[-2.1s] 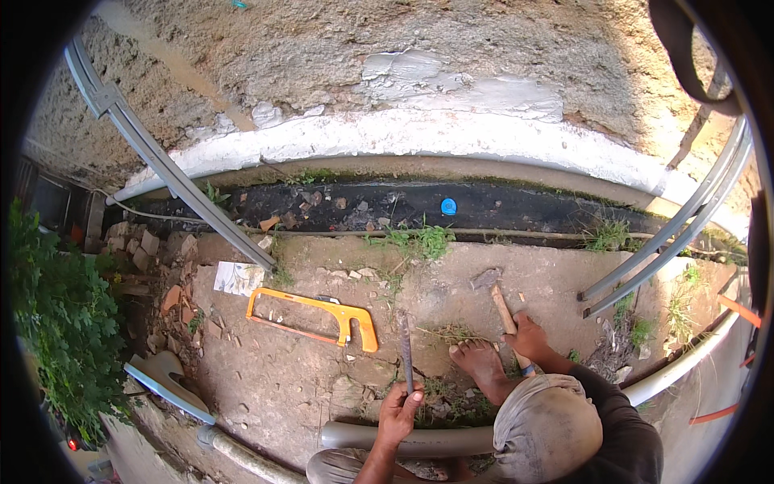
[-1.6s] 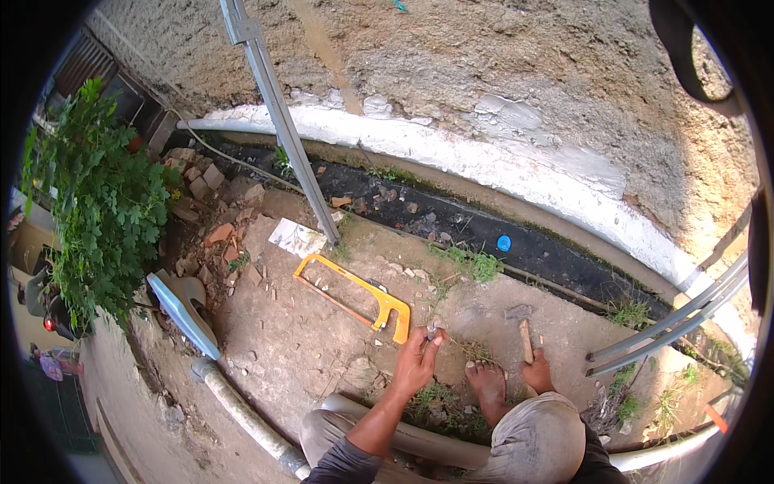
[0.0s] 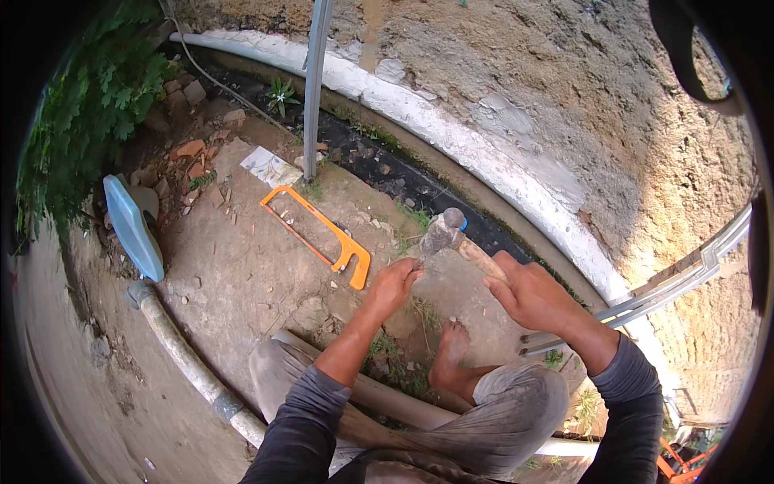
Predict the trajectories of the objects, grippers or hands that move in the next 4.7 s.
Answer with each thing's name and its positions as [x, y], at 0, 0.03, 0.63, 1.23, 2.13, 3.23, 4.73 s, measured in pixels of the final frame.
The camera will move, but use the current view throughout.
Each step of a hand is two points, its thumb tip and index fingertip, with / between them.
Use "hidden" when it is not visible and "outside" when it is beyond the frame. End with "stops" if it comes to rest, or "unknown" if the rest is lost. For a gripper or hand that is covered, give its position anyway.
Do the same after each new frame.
wooden-handled ball-peen hammer: [475, 254] [479, 251] [560, 266] [515, 269] [541, 247] [497, 273] [570, 281]
right hand: [496, 280]/[503, 263] [498, 279]/[505, 262] [523, 294]/[530, 283] [506, 289]/[513, 283] [535, 273]/[545, 261] [508, 289]/[518, 277] [525, 280]/[533, 274]

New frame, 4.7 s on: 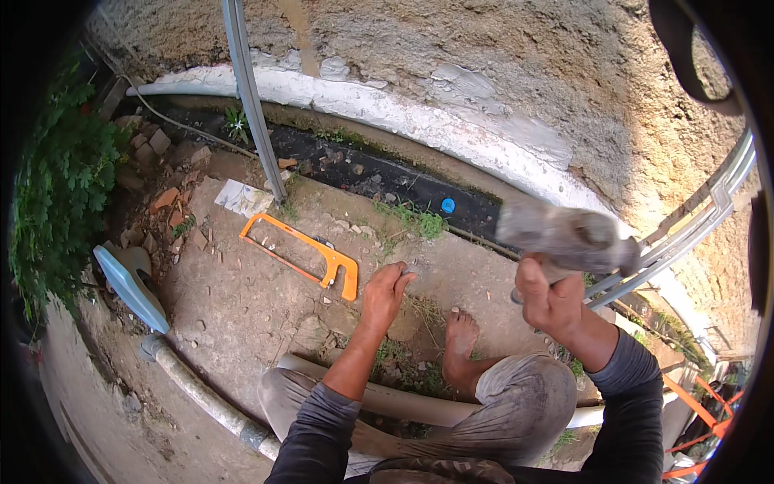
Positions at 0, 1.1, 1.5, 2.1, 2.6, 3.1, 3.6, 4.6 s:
metal rod chisel: [402, 270] [393, 251] [389, 242] [384, 237] [387, 245] [400, 265] [402, 265] [389, 267]
wooden-handled ball-peen hammer: [556, 264] [497, 231] [464, 235] [461, 225] [465, 211] [463, 261] [489, 254] [561, 238]
left hand: [410, 275]/[402, 269] [398, 258]/[398, 254] [393, 253]/[397, 250] [384, 240]/[388, 239] [392, 251]/[392, 250] [405, 268]/[397, 263] [409, 273]/[399, 266] [401, 271]/[392, 269]
right hand: [503, 271]/[512, 261] [491, 249]/[494, 244] [471, 251]/[469, 230] [458, 240]/[456, 225] [472, 228]/[468, 206] [484, 278]/[485, 242] [496, 280]/[500, 251] [513, 267]/[515, 237]

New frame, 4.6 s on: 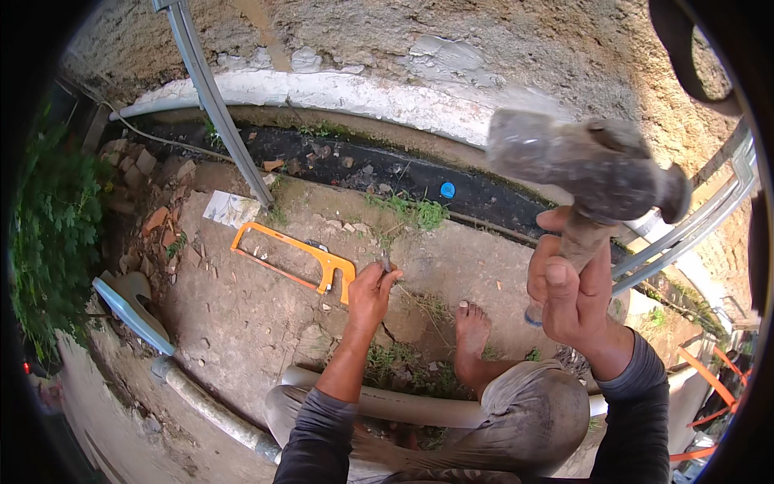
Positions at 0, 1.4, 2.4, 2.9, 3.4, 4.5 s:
metal rod chisel: [387, 267] [353, 259] [412, 297] [418, 299] [420, 295] [411, 288]
wooden-handled ball-peen hammer: [583, 232] [521, 256] [455, 257] [456, 263] [464, 251] [454, 234]
left hand: [400, 271]/[390, 270] [369, 263]/[373, 262] [407, 316]/[402, 324] [417, 313]/[413, 324] [418, 315]/[413, 327] [404, 309]/[403, 321]
right hand: [524, 273]/[524, 233] [517, 273]/[522, 267] [465, 266]/[464, 255] [465, 265]/[463, 248] [466, 257]/[469, 249] [448, 242]/[453, 245]

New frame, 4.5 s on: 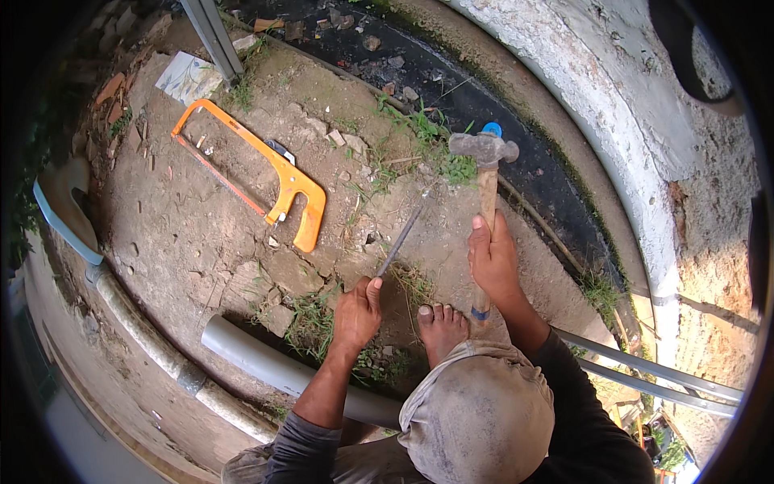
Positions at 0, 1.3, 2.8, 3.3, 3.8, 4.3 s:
metal rod chisel: [394, 249] [389, 240] [395, 237] [391, 238] [370, 244] [367, 246]
wooden-handled ball-peen hammer: [486, 212] [558, 174] [446, 211] [470, 208] [485, 180] [458, 205]
left hand: [376, 279]/[369, 288] [377, 266]/[375, 273] [383, 265]/[378, 279] [377, 262]/[373, 272] [362, 273]/[364, 276] [368, 271]/[362, 274]
right hand: [473, 222]/[477, 225] [486, 187]/[485, 187] [446, 223]/[455, 224] [459, 213]/[461, 216] [469, 207]/[468, 211] [461, 227]/[467, 208]

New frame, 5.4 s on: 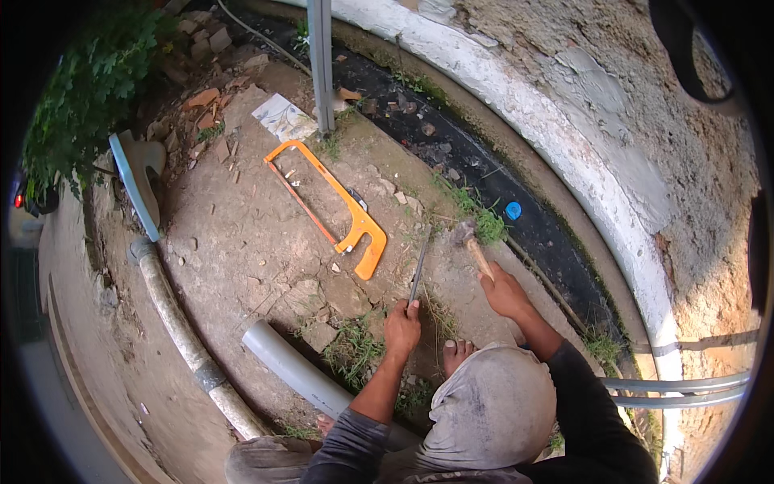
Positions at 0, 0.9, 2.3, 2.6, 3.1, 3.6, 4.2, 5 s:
metal rod chisel: [415, 282] [278, 267] [308, 251] [306, 251] [300, 249] [312, 260] [316, 263] [303, 250]
wooden-handled ball-peen hammer: [480, 260] [288, 274] [614, 239] [386, 138] [420, 189] [330, 270] [366, 279] [430, 177]
left hand: [415, 301]/[409, 306] [286, 244]/[295, 272] [321, 241]/[314, 264] [322, 242]/[313, 262] [309, 242]/[311, 259] [319, 243]/[323, 263] [332, 246]/[322, 271] [319, 236]/[314, 260]
right hand: [485, 276]/[489, 266] [328, 314]/[291, 232] [328, 339]/[248, 162] [381, 290]/[336, 114] [393, 259]/[400, 210] [349, 301]/[373, 266] [384, 291]/[406, 259] [421, 206]/[445, 194]

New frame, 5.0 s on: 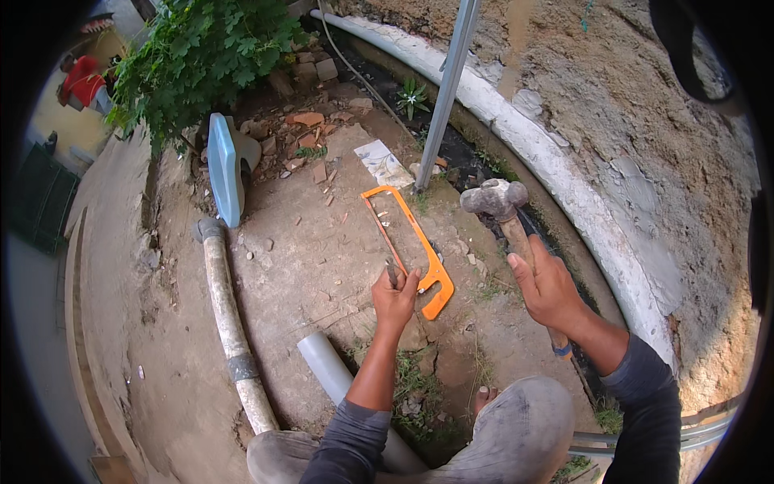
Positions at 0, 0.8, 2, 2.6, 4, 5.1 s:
metal rod chisel: [393, 280] [395, 293] [432, 284] [474, 278] [443, 287] [299, 314]
wooden-handled ball-peen hammer: [519, 242] [493, 331] [487, 329] [561, 298] [537, 324] [351, 221]
left hand: [410, 272]/[400, 290] [387, 284]/[403, 298] [447, 288]/[445, 284] [478, 288]/[471, 286] [451, 297]/[449, 296] [294, 317]/[290, 329]
right hand: [512, 260]/[525, 256] [491, 334]/[500, 319] [492, 346]/[500, 337] [559, 324]/[567, 277] [540, 337]/[544, 317] [349, 238]/[350, 230]

